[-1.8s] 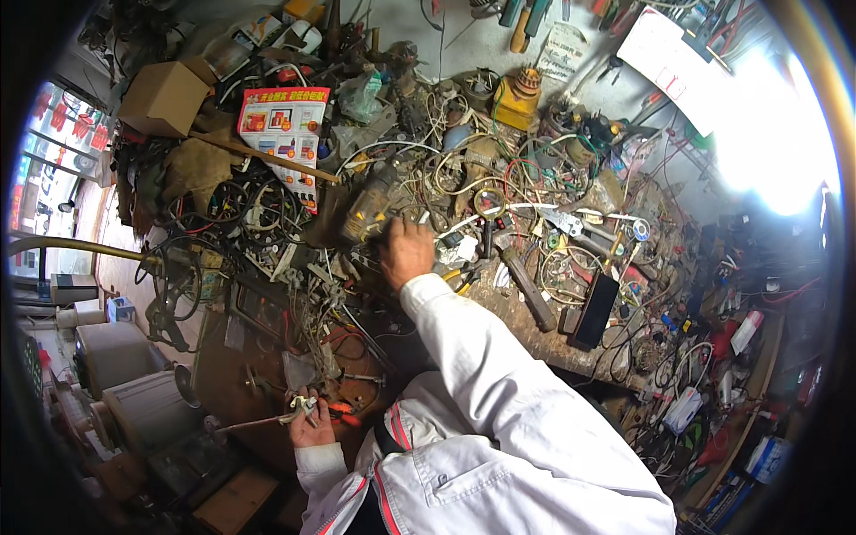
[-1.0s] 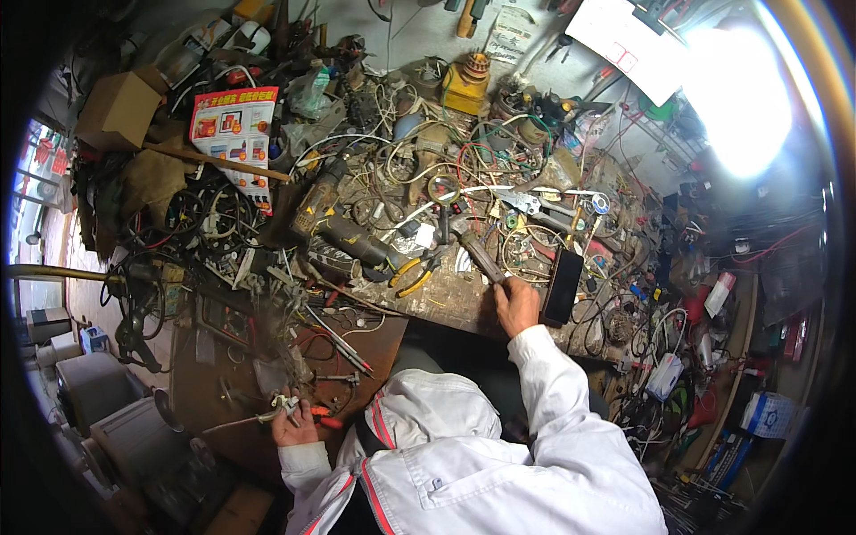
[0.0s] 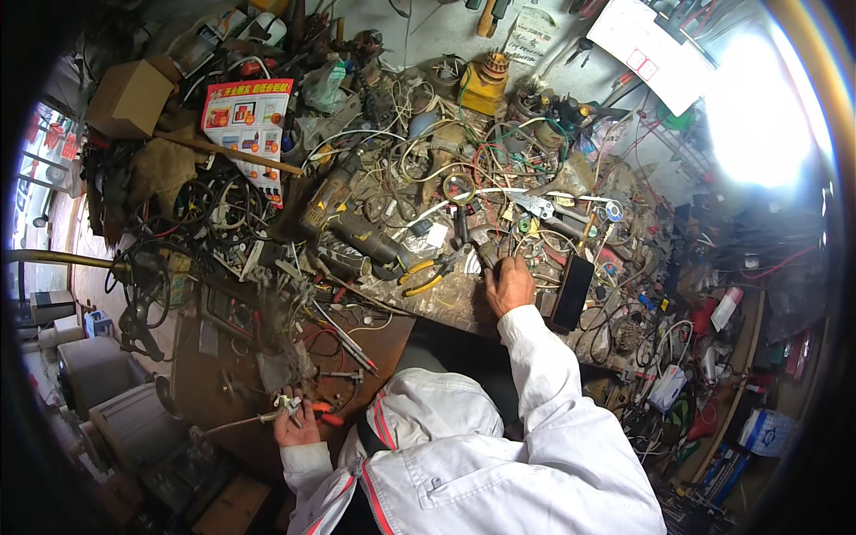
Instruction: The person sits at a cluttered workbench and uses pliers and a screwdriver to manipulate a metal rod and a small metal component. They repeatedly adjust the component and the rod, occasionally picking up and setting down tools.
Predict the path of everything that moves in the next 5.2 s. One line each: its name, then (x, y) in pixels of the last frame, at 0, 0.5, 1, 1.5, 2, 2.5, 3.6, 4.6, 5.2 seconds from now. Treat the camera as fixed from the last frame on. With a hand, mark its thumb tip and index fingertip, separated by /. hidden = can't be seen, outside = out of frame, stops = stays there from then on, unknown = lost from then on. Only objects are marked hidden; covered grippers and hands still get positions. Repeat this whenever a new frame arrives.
wooden-handled hammer: (498, 267) (501, 267) (476, 238) (487, 265) (501, 282) stops
large silver pliers with dark handles: (546, 210) (546, 210) (546, 210) (546, 210) (556, 203) (449, 248) (425, 265) stops
right hand: (491, 271)/(503, 269) (495, 274)/(508, 272) (463, 237)/(478, 231) (475, 234)/(484, 232) (561, 218)/(561, 195) (449, 270)/(446, 246) (543, 263)/(548, 259) (566, 241)/(576, 238) (580, 218)/(592, 219)

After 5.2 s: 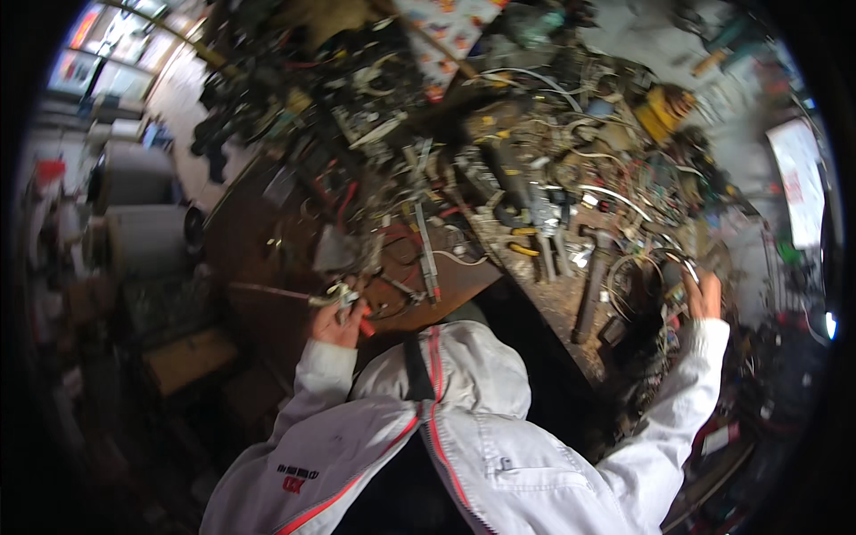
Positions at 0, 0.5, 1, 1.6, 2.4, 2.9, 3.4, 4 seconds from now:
small metal valve component: (342, 297) (298, 320) (260, 351) (251, 359) (247, 354) (251, 358) (259, 359) (263, 360)
long metal rod with curved bracket: (281, 292) (240, 322) (210, 342) (201, 341) (197, 338) (201, 335) (206, 331) (209, 331)
steel slip-joint pliers: (690, 270) (621, 332) (308, 373) (271, 379) (276, 369) (275, 376) (284, 378) (289, 378)
left hand: (334, 304)/(337, 287) (291, 329)/(285, 299) (246, 354)/(252, 329) (239, 362)/(249, 341) (249, 367)/(247, 336) (258, 372)/(252, 339) (270, 374)/(261, 340) (274, 377)/(265, 344)
right hand: (685, 273)/(691, 281) (596, 337)/(605, 226) (313, 395)/(312, 392) (273, 393)/(283, 409) (277, 383)/(286, 401) (275, 390)/(280, 403) (279, 390)/(290, 404) (284, 392)/(290, 403)

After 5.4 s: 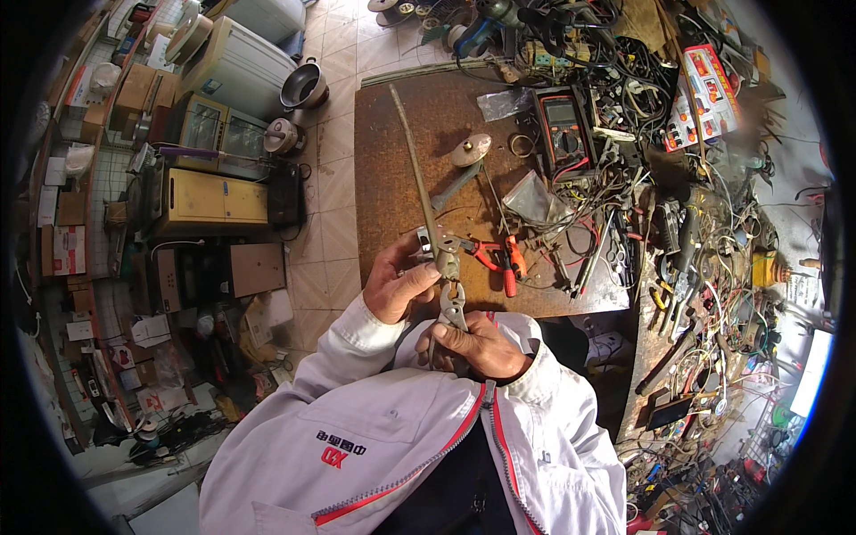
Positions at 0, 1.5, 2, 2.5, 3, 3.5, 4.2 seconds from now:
small metal valve component: (432, 247) (433, 259) (432, 256) (436, 259) (439, 254) (434, 262) (416, 261)
long metal rod with curved bracket: (419, 181) (437, 178) (436, 178) (442, 178) (447, 178) (441, 183) (487, 204)
left hand: (433, 268)/(443, 233) (447, 306)/(451, 247) (449, 302)/(452, 251) (453, 306)/(457, 252) (439, 279)/(457, 249) (426, 258)/(451, 263) (408, 246)/(427, 257)
right hand: (437, 328)/(423, 349) (441, 324)/(422, 346) (448, 314)/(422, 337) (439, 322)/(442, 346) (432, 327)/(445, 347) (426, 334)/(442, 355) (450, 323)/(450, 328)

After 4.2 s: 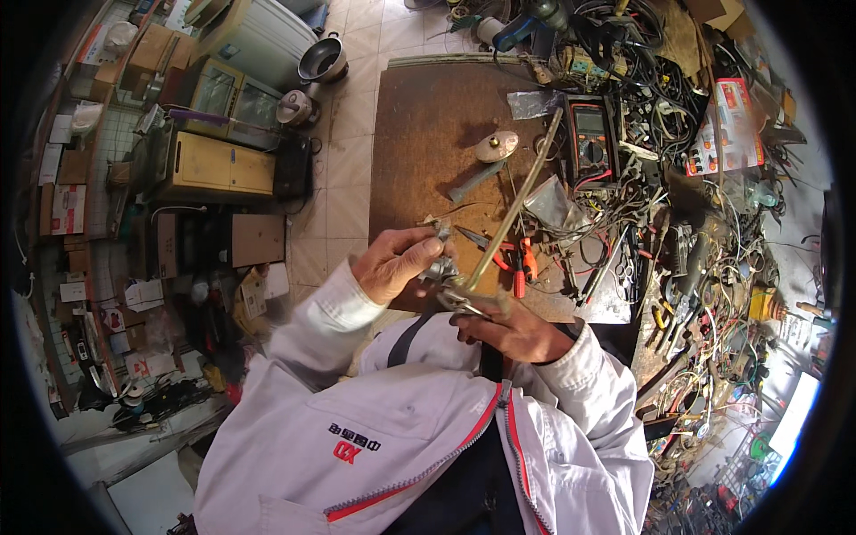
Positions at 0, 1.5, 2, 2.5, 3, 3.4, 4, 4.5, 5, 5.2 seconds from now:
small metal valve component: (439, 257) (413, 263) (408, 262) (424, 259) stops
long metal rod with curved bracket: (516, 207) (395, 205) (386, 207) (408, 198) (408, 198) (409, 197) (411, 197) (427, 197) stops
steel slip-joint pliers: (465, 305) (555, 256) hidden hidden hidden hidden hidden hidden hidden hidden
orange-red handled screwdriver: (530, 256) (530, 256) (528, 254) (538, 315) (516, 309) (515, 307) (508, 310) (513, 297) (524, 294) (522, 299)
left hand: (434, 241)/(449, 253) (400, 252)/(411, 252) (398, 249)/(411, 250) (415, 241)/(426, 244) (415, 241)/(425, 245) (415, 241)/(425, 245) (416, 244)/(427, 248) stops
right hand: (463, 322)/(461, 326) (535, 264)/(550, 261) (523, 261)/(537, 266) (536, 321)/(545, 312) (514, 315)/(520, 307) (515, 314)/(519, 304) (510, 320)/(515, 303) (517, 302)/(524, 298) (530, 302)/(540, 289) (529, 302)/(539, 292)

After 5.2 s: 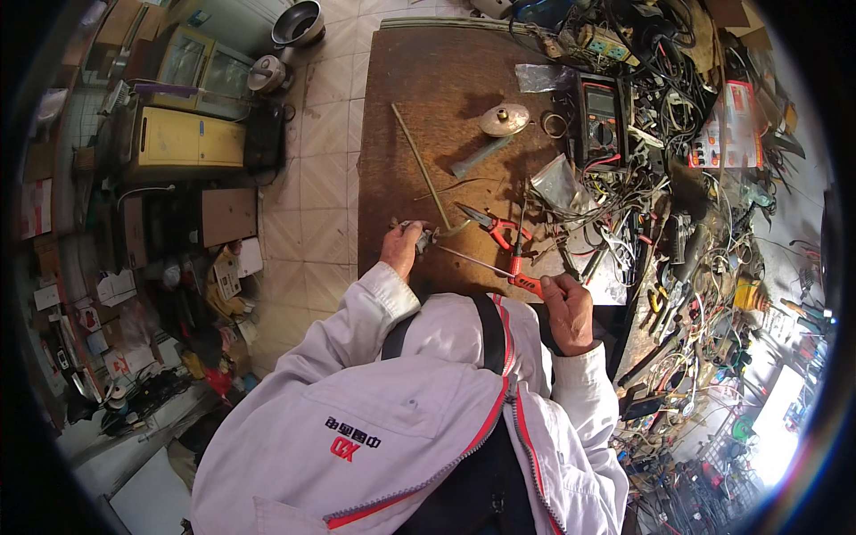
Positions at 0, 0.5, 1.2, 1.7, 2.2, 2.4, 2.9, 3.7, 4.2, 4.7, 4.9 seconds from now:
long metal rod with curved bracket: (423, 170) (424, 170) (429, 170) (431, 170) (431, 170) (431, 171) (437, 170) stops
orange-red handled screwdriver: (531, 285) (535, 280) (539, 273) (536, 275) (534, 276) (535, 273) (541, 270) (539, 273) (557, 276) (552, 252) (546, 235)
left hand: (416, 222)/(427, 227) (417, 222)/(427, 227) (418, 222)/(427, 228) (418, 220)/(426, 229) (415, 222)/(422, 231) (416, 222)/(422, 231) (419, 221)/(425, 231) (422, 219)/(428, 227) (402, 214)/(416, 218) (401, 215)/(434, 209) (402, 219)/(439, 209)
right hand: (539, 288)/(546, 277) (542, 282)/(542, 276) (549, 270)/(547, 267) (550, 264)/(543, 270) (544, 271)/(543, 273) (546, 268)/(543, 271) (549, 268)/(547, 265) (550, 269)/(546, 270) (572, 276)/(564, 274) (556, 263)/(551, 252) (544, 246)/(546, 233)

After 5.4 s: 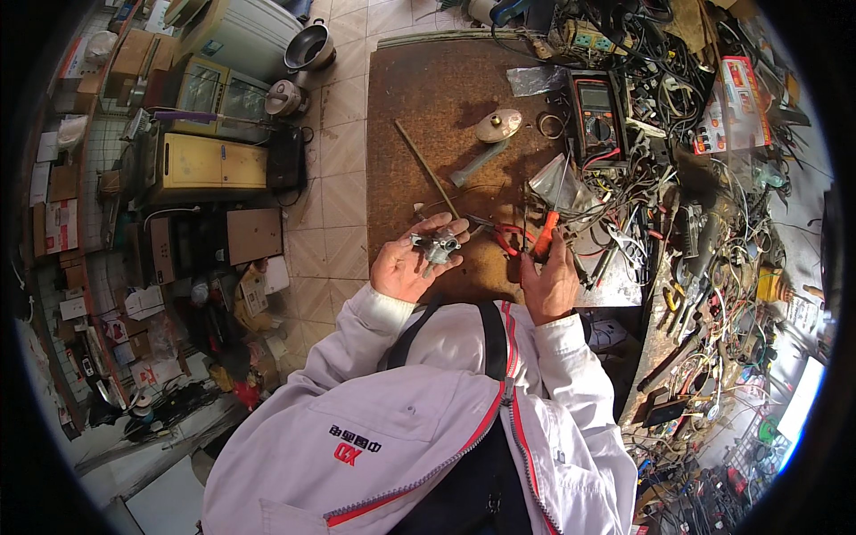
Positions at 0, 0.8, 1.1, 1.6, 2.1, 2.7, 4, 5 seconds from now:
small metal valve component: (437, 246) (455, 259) (426, 235) (433, 185) (432, 189) (440, 204) (438, 182) (426, 168)
left hand: (406, 237)/(447, 216) (439, 266)/(459, 222) (419, 230)/(424, 214) (443, 191)/(439, 174) (440, 194)/(439, 180) (446, 211)/(446, 196) (422, 168)/(437, 168) (421, 160)/(421, 157)
right hand: (531, 257)/(553, 232) (477, 267)/(476, 255) (494, 276)/(493, 270) (518, 294)/(518, 291) (515, 316)/(519, 310) stops

